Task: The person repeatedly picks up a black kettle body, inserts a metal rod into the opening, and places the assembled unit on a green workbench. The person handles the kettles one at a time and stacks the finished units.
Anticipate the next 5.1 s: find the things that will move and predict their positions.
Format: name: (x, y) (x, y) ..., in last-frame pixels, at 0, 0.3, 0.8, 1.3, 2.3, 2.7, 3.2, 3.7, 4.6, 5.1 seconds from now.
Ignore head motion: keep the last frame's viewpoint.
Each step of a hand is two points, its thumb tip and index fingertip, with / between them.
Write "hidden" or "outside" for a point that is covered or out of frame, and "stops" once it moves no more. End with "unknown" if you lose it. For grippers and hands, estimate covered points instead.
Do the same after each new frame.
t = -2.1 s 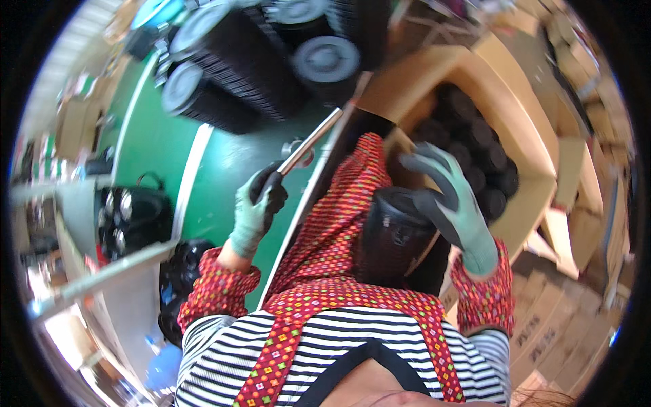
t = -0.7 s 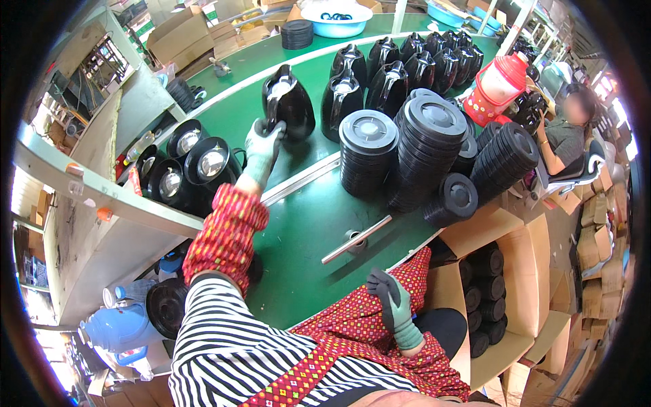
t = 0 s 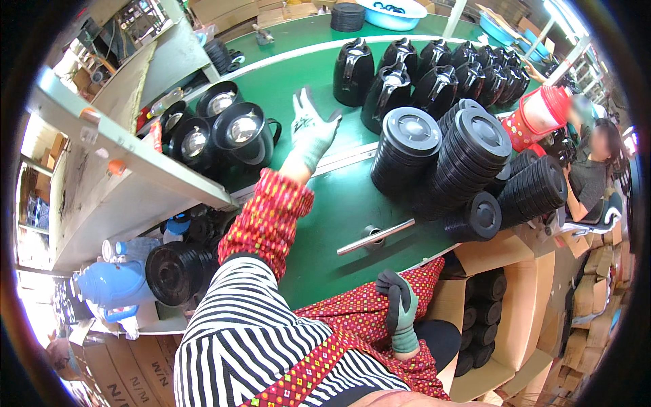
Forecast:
black kettle body: (244, 134) (239, 134) (344, 214) (430, 323) (391, 278) (418, 323) (431, 343) (445, 376) (446, 376) (457, 369)
round black base cap: (485, 215) (485, 215) (485, 215) (485, 215) (486, 215) (459, 345) (458, 364) (462, 390) (461, 391) (482, 396)
left hand: (340, 113)/(304, 88) (265, 139)/(244, 124) (322, 250)/(327, 244) (375, 266)/(385, 237) (375, 264)/(395, 255) (394, 290)/(418, 296) (404, 295)/(418, 282) (410, 337)/(430, 310) (415, 324)/(433, 308) (410, 310)/(425, 289)
right hand: (393, 287)/(387, 274) (391, 285)/(387, 273) (395, 283)/(434, 233) (471, 346)/(462, 318) (469, 218)/(499, 203) (427, 364)/(473, 314) (464, 354)/(461, 328) (485, 357)/(462, 333) (473, 364)/(465, 331) (465, 387)/(491, 354)

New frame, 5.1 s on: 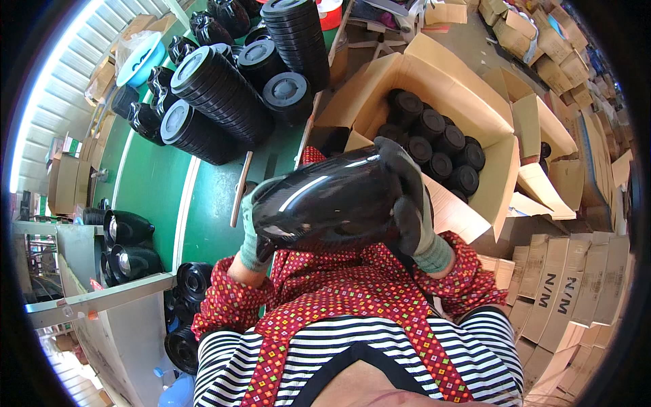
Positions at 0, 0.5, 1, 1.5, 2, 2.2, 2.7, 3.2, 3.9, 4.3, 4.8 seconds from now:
metal T-handle wrench: (242, 189) (242, 189) (253, 184) (347, 108) (361, 152) (359, 149) (362, 157) (370, 146) (369, 150) (366, 146) (363, 156)
black kettle body: (331, 203) (380, 211) (359, 231) (370, 205) (366, 226) stops
round black base cap: (399, 193) (400, 165) (356, 200) (369, 180) (366, 196) stops
left hand: (289, 206)/(292, 180) (318, 248)/(316, 210) (248, 205)/(241, 184) (347, 176)/(356, 124) (403, 226)/(412, 196) (319, 191)/(339, 208) (343, 190)/(351, 149) (350, 167)/(360, 141) (429, 200)/(425, 186) (358, 186)/(368, 193) (349, 196)/(350, 164)
right hand: (396, 204)/(384, 150) (390, 165)/(370, 160) (341, 170)/(341, 159) (343, 149)/(332, 145) (355, 173)/(351, 178) (359, 191)/(353, 170) (362, 195)/(366, 163) (401, 171)/(386, 153) (330, 157)/(312, 147) (376, 195)/(367, 174) (365, 189)/(368, 167)

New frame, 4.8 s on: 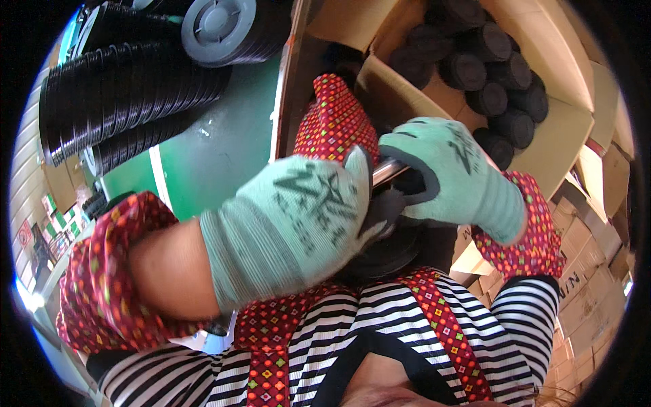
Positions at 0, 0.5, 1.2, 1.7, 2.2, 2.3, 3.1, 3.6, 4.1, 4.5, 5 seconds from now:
metal T-handle wrench: (382, 177) (380, 187) (222, 171) (214, 191) stops
black kettle body: (381, 252) (381, 252) (369, 244) (202, 279) (102, 176) (102, 162) (89, 168) stops
black kettle body: (126, 234) (126, 234) (126, 234) (126, 234) (126, 234) (126, 234) (113, 221) (210, 294) (290, 266) (263, 204) (257, 195)
round black base cap: (381, 236) (381, 236) (380, 198) hidden hidden hidden hidden hidden hidden hidden hidden
round black base cap: (219, 22) (219, 22) (219, 22) (219, 22) (219, 22) (219, 22) (219, 22) (219, 22) (219, 22) (226, 19) (218, 79)
left hand: (356, 227)/(361, 151) (359, 178)/(373, 143) (226, 191)/(214, 182) (245, 287)/(219, 260) (121, 154)/(129, 152) (122, 135)/(131, 136) (124, 212)/(115, 218) (248, 308)/(229, 311) (274, 257)/(270, 193) (249, 213)/(267, 172) (241, 195)/(261, 165)
right hand: (383, 208)/(392, 158) (392, 209)/(419, 166) (392, 229)/(399, 174) (234, 191)/(223, 171) (284, 175)/(276, 160) (287, 173)/(278, 158) (260, 197)/(245, 175) (211, 281)/(203, 231) (349, 280)/(321, 213) (223, 65)/outside (226, 123)/(196, 41)

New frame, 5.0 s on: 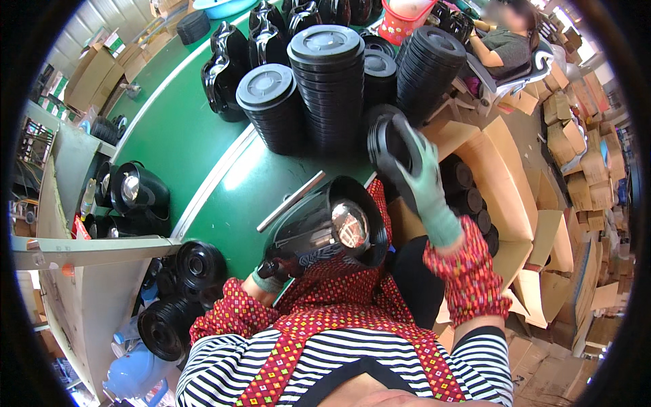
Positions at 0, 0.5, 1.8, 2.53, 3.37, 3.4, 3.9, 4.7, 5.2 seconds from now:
metal T-handle wrench: (291, 201) (291, 201) (291, 201) (291, 201) (291, 201) (291, 201) (291, 201) (345, 205) (469, 241)
black kettle body: (328, 226) (368, 263) (394, 284) (402, 299) (384, 290) (381, 289) (411, 262) (405, 292) (422, 286)
round black base cap: (391, 144) (431, 271) (446, 290) (463, 313) (453, 316) (451, 315) (468, 266) (415, 266) (431, 270)
left hand: (311, 219)/(337, 211) (351, 238)/(382, 236) (362, 256)/(370, 230) (366, 289)/(370, 241) (360, 270)/(374, 255) (362, 271)/(378, 260) (359, 262)/(363, 236) (326, 220)/(324, 188) (452, 270)/(466, 237)
right hand: (380, 165)/(400, 121) (416, 302)/(435, 229) (433, 277)/(437, 246) (464, 288)/(458, 249) (433, 351)/(447, 291) (418, 362)/(443, 306) (465, 249)/(460, 222) (417, 247)/(412, 228) (419, 230)/(415, 213)

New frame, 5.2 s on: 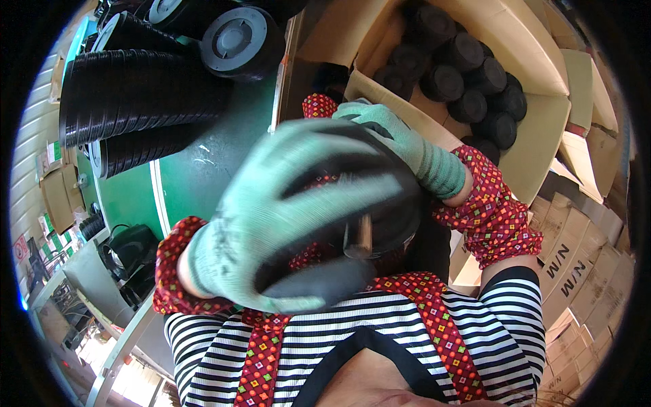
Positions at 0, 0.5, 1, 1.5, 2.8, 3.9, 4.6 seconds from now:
metal T-handle wrench: (362, 214) (375, 170) (370, 164) (375, 183) (376, 169) (371, 174) (338, 126)
black kettle body: (387, 226) (369, 232) stops
round black base cap: (389, 203) (380, 214) (372, 224) stops
left hand: (348, 269)/(382, 181) (425, 289)/(450, 251) (351, 256)/(381, 192) (356, 176)/(358, 98) (467, 228)/(465, 197) (329, 209)/(338, 175) (299, 146)/(298, 127)
right hand: (348, 149)/(330, 128) (355, 166)/(345, 141) (366, 194)/(355, 161) (365, 184)/(361, 136) (337, 146)/(322, 120) (380, 218)/(393, 170) (393, 203)/(404, 110)

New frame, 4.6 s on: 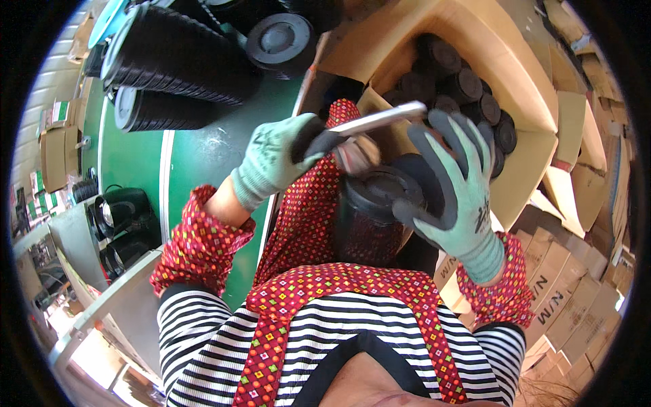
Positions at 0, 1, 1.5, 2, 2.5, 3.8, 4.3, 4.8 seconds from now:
metal T-handle wrench: (358, 134) (237, 160) stops
black kettle body: (373, 219) (144, 217) (120, 99) (119, 91) stops
black kettle body: (124, 210) (124, 210) (124, 210) (124, 210) (127, 194) (259, 192) (265, 194) (278, 243)
round black base cap: (278, 40) (278, 40) (278, 40) (278, 40) (278, 40) (285, 37) (285, 111) (326, 270)
left hand: (318, 147)/(320, 130) (177, 232)/(173, 208) (126, 97)/(129, 98) (144, 169)/(114, 172) (145, 212)/(127, 203) (251, 208)/(268, 182) (250, 209)/(270, 183) (281, 232)/(311, 202)
right hand: (396, 206)/(418, 128) (274, 149)/(269, 140) (287, 190)/(279, 176) (293, 191)/(281, 177) (242, 188)/(229, 145) (273, 58)/(283, 13) (307, 127)/(313, 62) (341, 296)/(346, 199)

